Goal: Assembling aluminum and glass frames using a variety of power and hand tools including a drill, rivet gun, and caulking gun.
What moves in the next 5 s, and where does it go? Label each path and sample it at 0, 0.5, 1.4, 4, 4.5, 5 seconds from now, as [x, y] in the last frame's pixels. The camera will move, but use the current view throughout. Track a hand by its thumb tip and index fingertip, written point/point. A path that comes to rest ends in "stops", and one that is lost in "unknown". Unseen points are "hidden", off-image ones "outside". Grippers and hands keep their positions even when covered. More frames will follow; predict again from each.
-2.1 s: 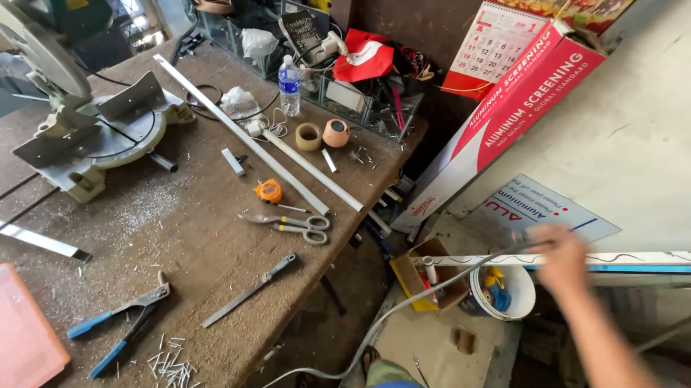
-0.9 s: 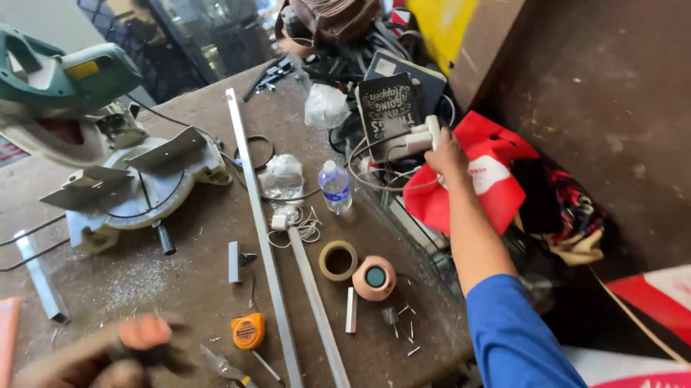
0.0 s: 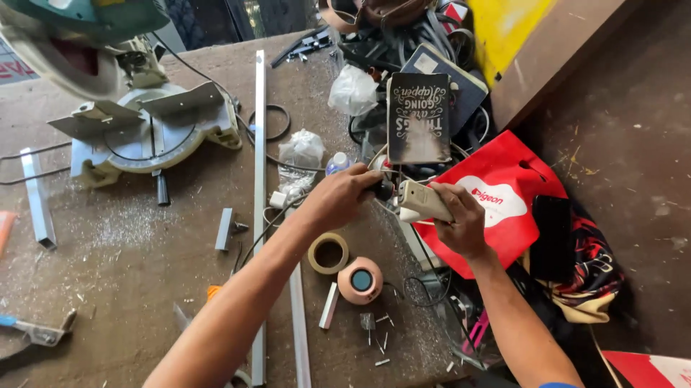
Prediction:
white power strip: [423, 202] [409, 203] [392, 202] hidden hidden hidden
left hand: [373, 193]/[382, 175] [369, 195]/[369, 198] [370, 200]/[373, 190] outside outside outside
right hand: [440, 207]/[432, 183] [435, 202]/[423, 185] [407, 213]/[419, 186] outside outside outside

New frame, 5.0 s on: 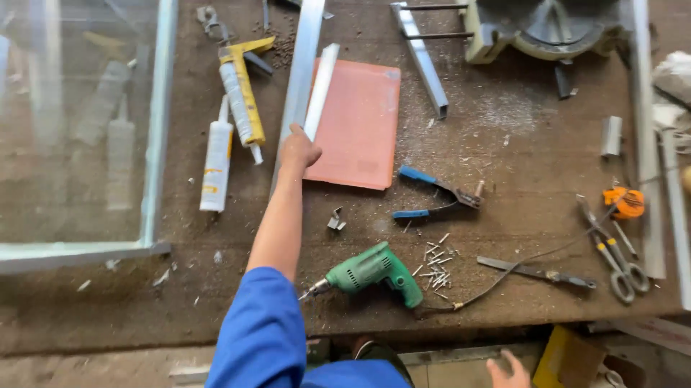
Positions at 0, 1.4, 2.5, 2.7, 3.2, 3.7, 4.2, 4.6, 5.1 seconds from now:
green electric drill: [369, 271] [523, 279] [534, 220] [533, 222] [534, 223] [537, 240] [505, 344] [404, 358] [403, 352]
short aluminum frame piece: [320, 95] [290, 296] [312, 287] [312, 288] [311, 286] [314, 285] stops
left hand: [319, 151]/[299, 134] [311, 281]/[305, 263] [352, 298]/[351, 299] [386, 299]/[382, 273] [388, 291]/[384, 283] [377, 300]/[377, 268] [376, 275]/[374, 276] [372, 281]/[372, 276] [361, 301]/[378, 267]
right hand: [486, 359]/[506, 347] [532, 310]/[570, 272] [554, 245]/[552, 202] [555, 247]/[554, 204] [555, 249]/[556, 207] [539, 268]/[563, 230] outside/[532, 352] outside/[421, 360] outside/[420, 352]

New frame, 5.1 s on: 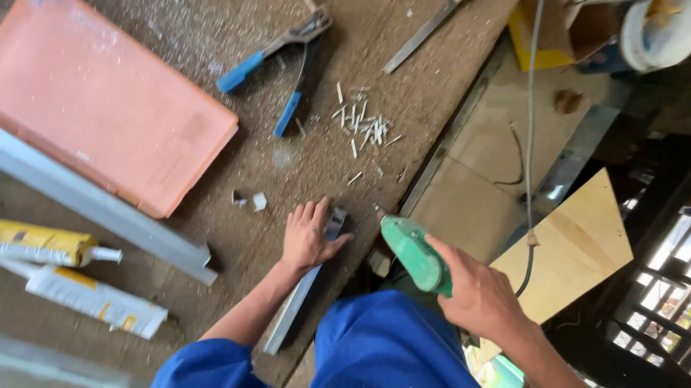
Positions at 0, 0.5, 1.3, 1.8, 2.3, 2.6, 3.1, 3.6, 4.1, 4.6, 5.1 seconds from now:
green electric drill: [416, 254] [412, 257] [412, 255] [414, 258] [401, 269] [386, 262] [386, 265] [378, 262] [365, 256] [361, 241] [359, 239]
short aluminum frame piece: [302, 286] [304, 287] [306, 278] [308, 274] [307, 273] [306, 274] [303, 276] [302, 275] [303, 270] stops
left hand: [349, 237]/[328, 198] [353, 216]/[332, 209] [348, 209]/[336, 205] [350, 211]/[335, 205] [349, 210]/[335, 206] stops
right hand: [446, 298]/[428, 236] [439, 304]/[428, 245] [439, 307]/[427, 246] [440, 313]/[427, 251] [436, 319]/[419, 266] [419, 307]/[402, 258] [422, 312]/[402, 255] [420, 308]/[396, 252] [408, 305]/[381, 250] [397, 284]/[370, 243] [399, 280]/[369, 243]

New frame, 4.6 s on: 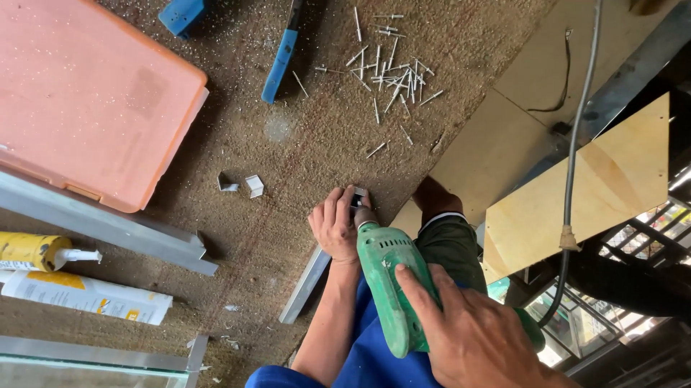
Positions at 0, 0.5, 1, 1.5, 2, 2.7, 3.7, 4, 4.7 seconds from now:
green electric drill: [393, 282] [391, 284] [393, 284] [388, 277] [400, 263] outside outside stops
short aluminum frame piece: [320, 261] [318, 262] [317, 263] [320, 262] [322, 258] [318, 259] [316, 246] stops
blue-handled rivet gun: [259, 34] [259, 34] [259, 34] [259, 34] [259, 34] [259, 34] [159, 38] [305, 216] [462, 232]
left hand: [364, 191]/[351, 186] [362, 191]/[351, 188] [362, 192]/[351, 188] [364, 189]/[353, 187] [367, 194]/[357, 184] [371, 195]/[353, 182] [266, 147]/[214, 108] [254, 211]/[297, 152] [462, 185]/[449, 215]
right hand: [433, 318]/[401, 265] [437, 317]/[400, 269] [438, 318]/[402, 268] [430, 305]/[396, 262] [435, 318]/[410, 246] outside outside unknown

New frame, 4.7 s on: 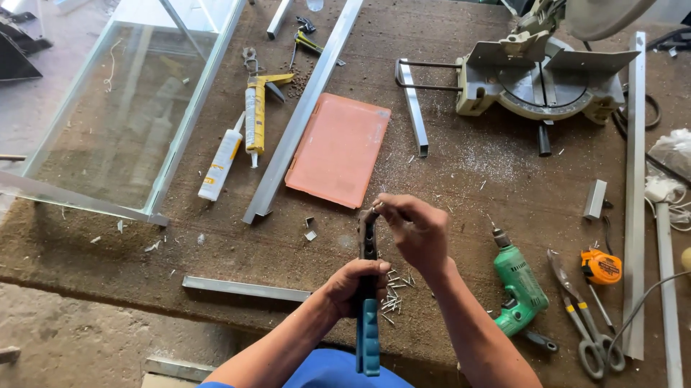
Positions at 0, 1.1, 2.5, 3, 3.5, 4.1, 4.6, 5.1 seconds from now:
blue-handled rivet gun: [368, 286] [238, 253] [241, 324] [201, 344] [241, 318] [281, 314] [311, 290] [423, 315]
small silver rivet: [376, 207] [232, 169] hidden hidden [242, 245] [284, 244] [311, 218] [415, 248]
left hand: [388, 267]/[374, 274] [189, 216]/[245, 245] [249, 324]/[245, 334] [207, 337]/[210, 350] [253, 318]/[246, 324] [297, 318]/[287, 322] [313, 290]/[308, 304] [296, 313]/[304, 305]
right hand: [384, 207]/[383, 197] [255, 266]/[227, 296] [283, 273]/[285, 261] [241, 247]/[240, 249] [244, 239]/[237, 232] [288, 244]/[281, 238] [314, 297]/[305, 270] [414, 329]/[412, 286]

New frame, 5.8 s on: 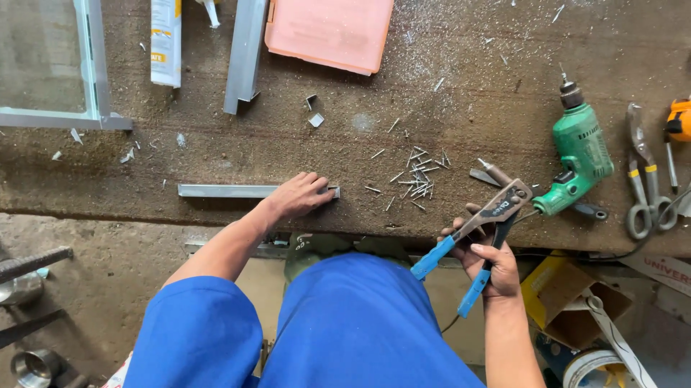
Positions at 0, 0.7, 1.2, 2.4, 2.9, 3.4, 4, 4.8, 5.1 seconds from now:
short aluminum frame piece: [257, 192] [301, 217] [289, 221] [241, 203] [219, 191] [138, 189] [195, 176] [264, 182] [263, 184]
blue-handled rivet gun: [483, 232] [393, 242] [380, 232] [251, 211] [216, 177] [109, 206] [190, 189] [473, 104] [473, 104]
small silver rivet: [482, 162] [332, 147] [309, 147] hidden hidden hidden hidden hidden hidden
left hand: [322, 195]/[331, 193] [298, 161]/[316, 144] [285, 179]/[290, 163] [170, 143]/[177, 150] [107, 153]/[120, 162] outside [135, 122]/[142, 128] [334, 182]/[337, 166] [346, 178]/[341, 168]
right hand: [472, 248]/[471, 206] [395, 268]/[361, 222] [390, 257]/[352, 203] [305, 256]/[273, 184] [193, 195]/[215, 200] [115, 243]/[109, 219] [161, 193]/[177, 193] [510, 138]/[531, 119] [572, 192]/[584, 190]

